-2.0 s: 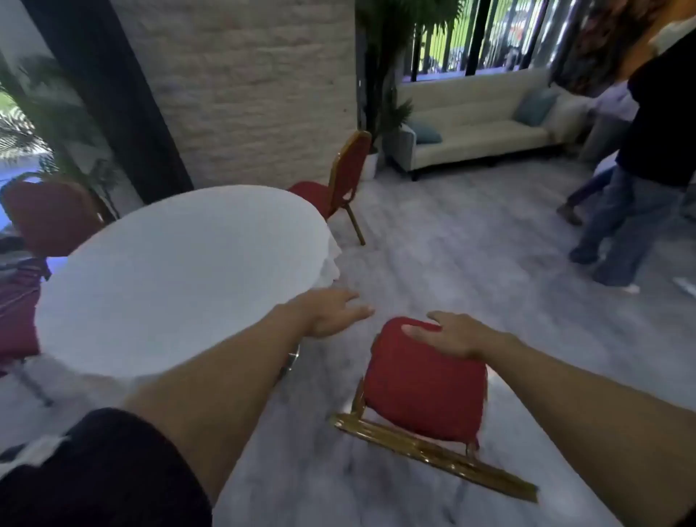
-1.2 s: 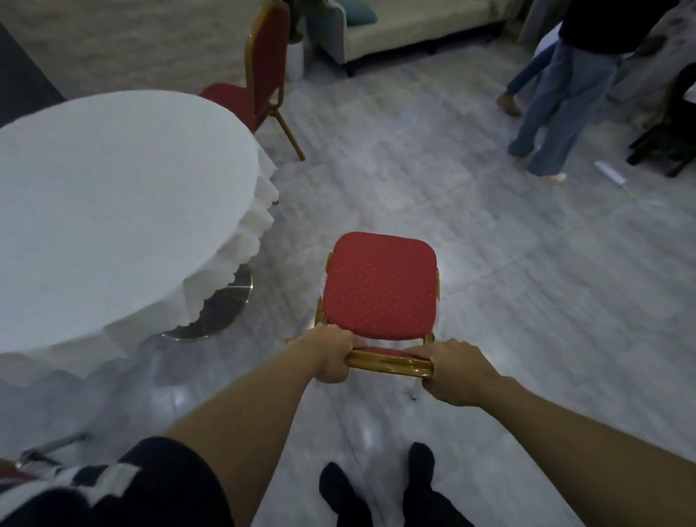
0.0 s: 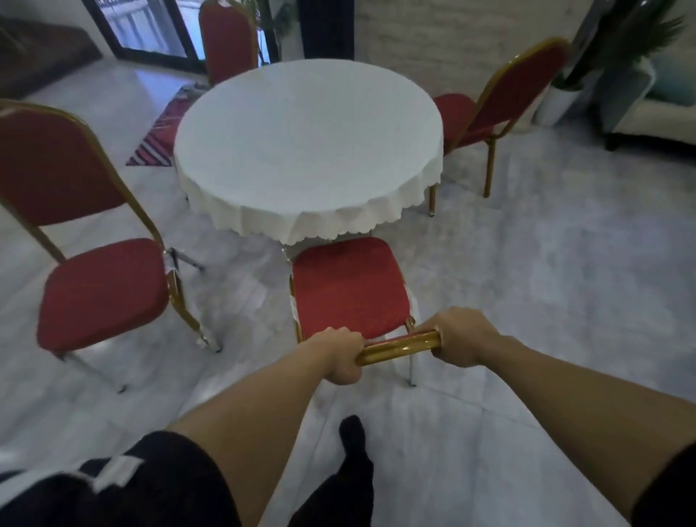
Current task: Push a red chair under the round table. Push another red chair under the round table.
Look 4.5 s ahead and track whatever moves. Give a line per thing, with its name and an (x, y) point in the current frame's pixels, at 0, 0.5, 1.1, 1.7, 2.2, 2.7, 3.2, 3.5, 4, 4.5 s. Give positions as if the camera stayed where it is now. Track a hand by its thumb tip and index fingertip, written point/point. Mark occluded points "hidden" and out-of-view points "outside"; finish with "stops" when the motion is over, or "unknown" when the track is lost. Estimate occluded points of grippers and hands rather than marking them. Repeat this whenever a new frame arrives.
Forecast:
red chair with gold frame: (350, 304) (346, 266) (377, 267) stops
red chair with gold frame: (489, 109) (489, 109) (489, 109) (489, 109) (489, 109) (489, 109) (489, 109) (483, 98) (470, 113) (463, 121)
left hand: (352, 368)/(364, 360) (337, 269)/(350, 270) (402, 249)/(375, 232) (572, 48)/(540, 44) (591, 27)/(562, 22) (600, 2)/(565, 10) (584, 24)/(547, 24) (555, 52)/(524, 48) (524, 65)/(521, 69) (556, 62)/(553, 67)
right hand: (436, 342)/(407, 342) (411, 253)/(386, 258) (427, 236)/(419, 226) (581, 50)/(582, 63) (607, 27)/(617, 25) (605, 8)/(604, 8) (594, 22)/(585, 15) (569, 47)/(553, 31) (551, 59)/(540, 63) (562, 50)/(555, 57)

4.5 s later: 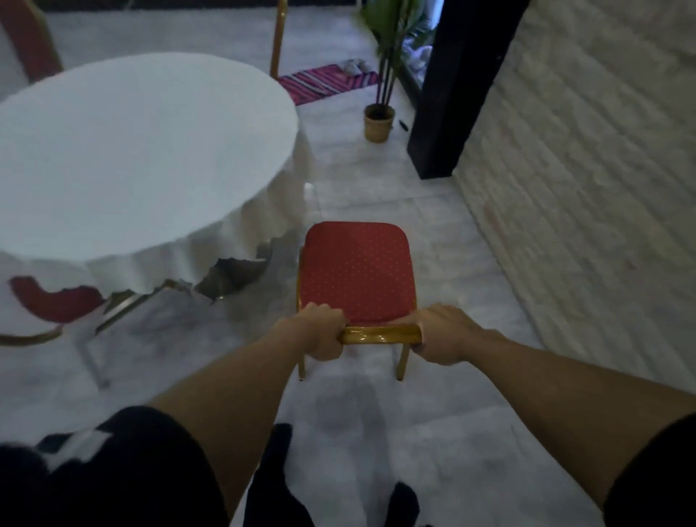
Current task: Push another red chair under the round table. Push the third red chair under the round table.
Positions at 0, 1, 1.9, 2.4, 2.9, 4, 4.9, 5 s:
red chair with gold frame: (358, 288) (291, 268) (306, 232) (333, 203) stops
red chair with gold frame: (280, 39) (280, 39) (280, 39) (280, 39) (280, 39) (280, 39) (280, 39) (259, 18)
left hand: (334, 341)/(341, 344) (315, 300)/(318, 294) (332, 248)/(330, 237) (364, 131)/(328, 143) (355, 33)/(325, 38) outside outside outside
right hand: (416, 341)/(390, 340) (366, 257)/(344, 266) (367, 196)/(361, 206) (352, 119)/(336, 118) (356, 21)/(353, 26) outside outside outside

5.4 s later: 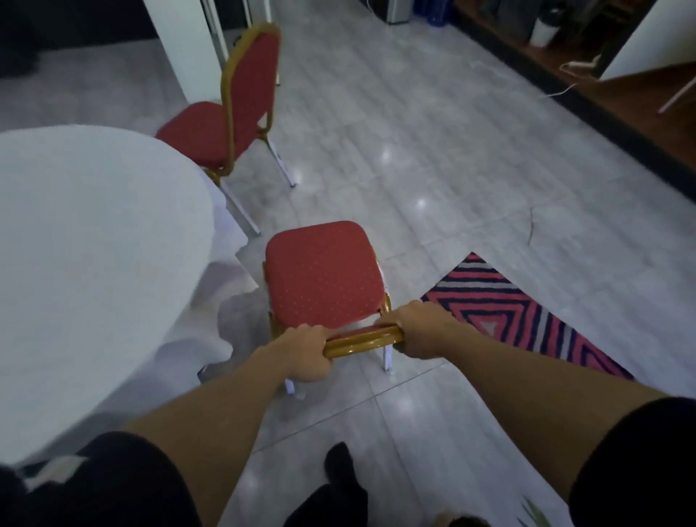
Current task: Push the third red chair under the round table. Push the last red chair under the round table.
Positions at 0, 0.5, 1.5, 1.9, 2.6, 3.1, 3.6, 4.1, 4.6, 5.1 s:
red chair with gold frame: (328, 291) (322, 282) (298, 317) (264, 313) (280, 272) stops
red chair with gold frame: (226, 114) (226, 114) (226, 114) (226, 114) (226, 114) (226, 114) (226, 114) (225, 86) (225, 99) (219, 99)
left hand: (323, 362)/(340, 344) (337, 345)/(337, 317) (394, 326)/(399, 317) (328, 290)/(326, 284) (345, 191)/(299, 224) (312, 51)/(278, 61) (280, 17)/(255, 21) (258, 45)/(226, 38) (247, 55)/(247, 54) (250, 43)/(248, 47)
right hand: (398, 340)/(376, 331) (402, 305)/(386, 310) (401, 259)/(396, 266) (327, 227)/(324, 240) (329, 188)/(297, 193) (315, 47)/(294, 47) (290, 11)/(275, 0) (271, 33)/(245, 15) (263, 43)/(256, 51) (259, 37)/(257, 45)

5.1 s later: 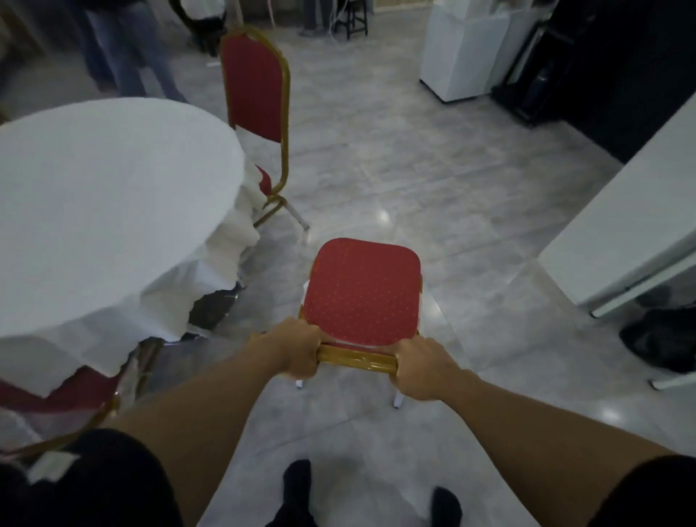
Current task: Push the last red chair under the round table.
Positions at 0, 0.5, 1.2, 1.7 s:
red chair with gold frame: (362, 308) (324, 334) (265, 301) (265, 283)
left hand: (311, 355)/(332, 350) (383, 414)/(382, 408) (309, 303)/(307, 303) (306, 252)/(302, 251)
right hand: (392, 369)/(388, 366) (443, 348)/(414, 357) (347, 247)/(335, 266) (333, 211)/(326, 225)

